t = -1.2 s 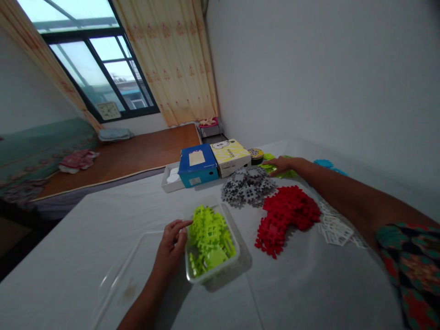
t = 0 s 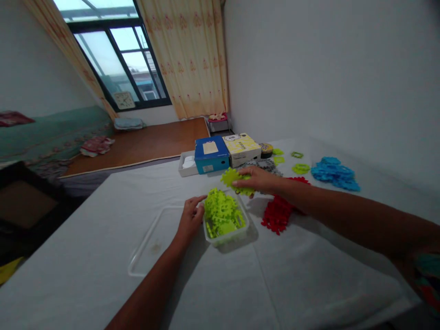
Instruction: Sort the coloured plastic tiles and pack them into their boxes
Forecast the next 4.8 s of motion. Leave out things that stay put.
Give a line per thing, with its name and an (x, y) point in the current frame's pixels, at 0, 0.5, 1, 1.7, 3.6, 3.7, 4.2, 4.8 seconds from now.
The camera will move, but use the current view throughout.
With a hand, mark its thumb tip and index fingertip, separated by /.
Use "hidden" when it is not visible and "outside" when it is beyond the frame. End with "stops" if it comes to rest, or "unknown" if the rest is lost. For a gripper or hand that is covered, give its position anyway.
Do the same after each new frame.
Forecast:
bunch of lime green tiles: (235, 180) (216, 203) hidden hidden hidden hidden hidden hidden
small bunch of lime green tiles: (301, 169) (301, 169) (297, 168) (238, 173) hidden hidden hidden hidden
small bunch of lime green frame tiles: (297, 155) (297, 155) (297, 155) (297, 155) (284, 161) (287, 160) (288, 155) (291, 156)
right hand: (233, 182)/(233, 182) (227, 212)/(210, 196) (298, 170)/(290, 165) (242, 175)/(232, 168) (280, 167)/(279, 156) (284, 167)/(281, 159) (289, 161)/(283, 156) (289, 165)/(286, 158)

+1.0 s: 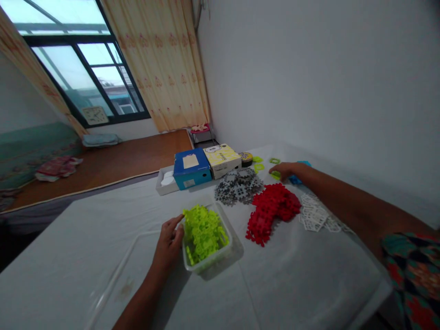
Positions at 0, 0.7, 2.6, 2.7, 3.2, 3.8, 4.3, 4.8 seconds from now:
small bunch of lime green tiles: (276, 174) (217, 189) hidden hidden hidden hidden hidden hidden
small bunch of lime green frame tiles: (275, 160) (275, 160) (265, 169) (268, 168) (268, 163) (271, 164) (258, 160) (263, 161)
left hand: (184, 225)/(185, 216) (189, 227)/(194, 218) stops
right hand: (278, 176)/(271, 172) (223, 188)/(212, 183) (262, 174)/(261, 164) (265, 174)/(262, 166) (269, 168)/(264, 163) (270, 172)/(267, 165) (256, 165)/(253, 157) (260, 168)/(259, 161)

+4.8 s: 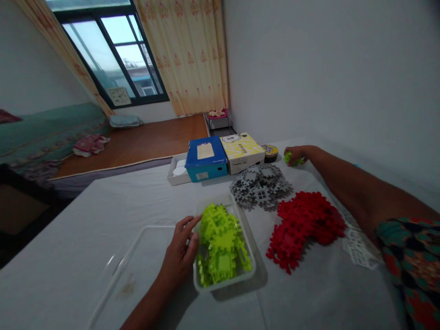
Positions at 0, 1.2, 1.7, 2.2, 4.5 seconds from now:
clear plastic lid: (132, 276) (137, 285) outside (230, 224) (215, 226)
left hand: (195, 234)/(201, 219) (124, 264)/(129, 243) (146, 254)/(150, 221) (159, 256)/(171, 234) (197, 261)/(197, 236)
right hand: (285, 166)/(284, 157) (228, 252)/(211, 233) outside/(138, 293) (259, 243)/(257, 206) (255, 251)/(254, 220)

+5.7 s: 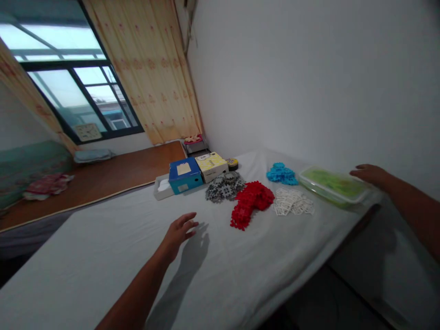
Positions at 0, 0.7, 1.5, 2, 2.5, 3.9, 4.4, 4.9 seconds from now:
shallow white cardboard box: (163, 189) (163, 189) (161, 189) (160, 188) (173, 232) (208, 236) stops
white moulded box insert: (164, 184) (164, 184) (162, 185) (161, 185) hidden (174, 194) (178, 217) (165, 220)
left hand: (197, 219)/(197, 215) (199, 220)/(203, 215) (198, 232)/(209, 230) (177, 243)/(203, 237) (168, 221)/(183, 212) (171, 203)/(171, 183) (170, 223)/(178, 208) (184, 226)/(188, 218)
right hand: (348, 165)/(349, 168) (249, 161)/(246, 153) (170, 192)/(169, 193) (160, 194)/(158, 193) (184, 229)/(181, 234) (249, 234)/(241, 220) (258, 224)/(249, 217) (274, 178)/(272, 160)

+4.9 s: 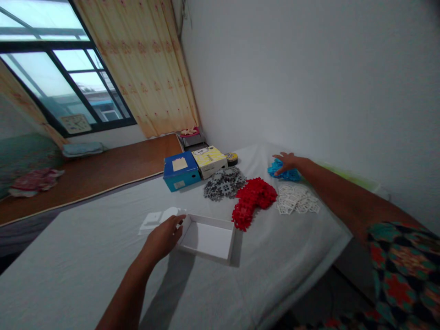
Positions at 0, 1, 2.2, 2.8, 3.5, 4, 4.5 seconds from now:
bunch of blue tiles: (283, 169) (281, 169) (198, 236) (205, 234) stops
right hand: (276, 174)/(274, 154) (280, 171)/(278, 163) (205, 243)/(189, 233) (223, 206)/(213, 189) (285, 176)/(279, 162) (272, 176)/(270, 162) (273, 175)/(271, 168)

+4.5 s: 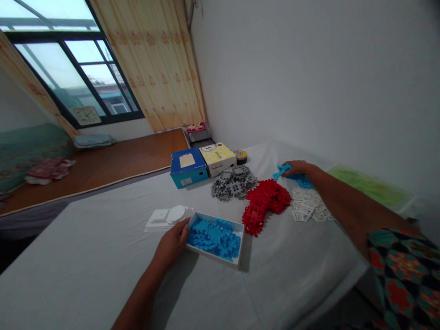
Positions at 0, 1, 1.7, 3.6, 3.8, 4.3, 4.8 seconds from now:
bunch of blue tiles: (284, 171) hidden (210, 245) hidden hidden hidden hidden
small bunch of blue tiles: (304, 182) (304, 182) (304, 182) (295, 172) (292, 172) (300, 177) (300, 179)

